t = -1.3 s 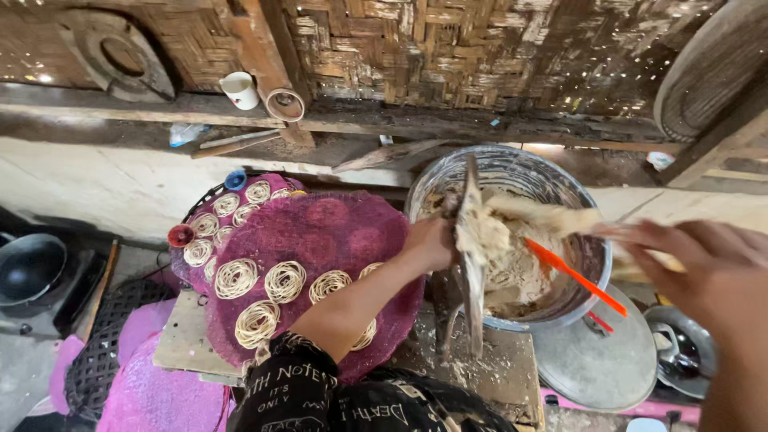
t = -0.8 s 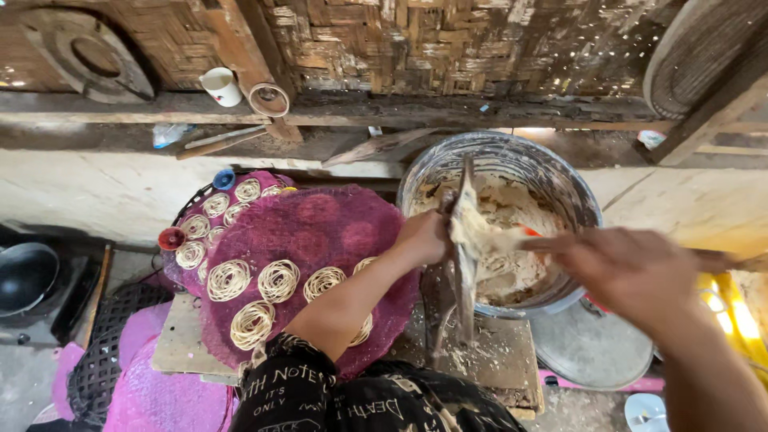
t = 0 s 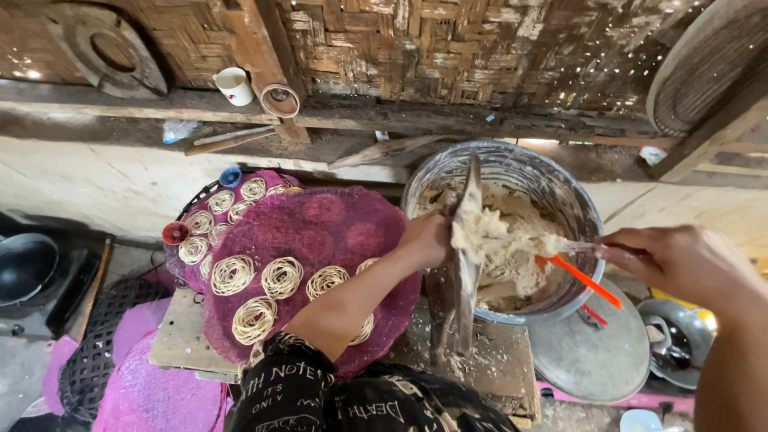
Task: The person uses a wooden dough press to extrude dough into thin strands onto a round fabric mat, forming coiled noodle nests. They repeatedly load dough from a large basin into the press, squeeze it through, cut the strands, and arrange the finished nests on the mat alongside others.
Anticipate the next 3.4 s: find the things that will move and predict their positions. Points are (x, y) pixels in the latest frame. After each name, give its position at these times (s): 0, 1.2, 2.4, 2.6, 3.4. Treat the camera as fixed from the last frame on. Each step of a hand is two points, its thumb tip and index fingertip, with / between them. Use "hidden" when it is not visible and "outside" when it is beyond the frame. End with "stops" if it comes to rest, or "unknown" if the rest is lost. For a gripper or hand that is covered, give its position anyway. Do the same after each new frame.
wooden dough press: (464, 258) (471, 256) (464, 261) (445, 229) (469, 244)
wooden-handled dough spatula: (582, 247) (572, 249) (571, 245) (587, 211) (529, 243)
left hand: (454, 244)/(449, 232) (462, 246)/(455, 232) (450, 244)/(447, 230) (446, 220)/(438, 206) (459, 224)/(449, 200)
right hand: (599, 253)/(604, 243) (561, 254)/(545, 245) (557, 252)/(534, 236) (610, 238)/(618, 223) (531, 254)/(545, 253)

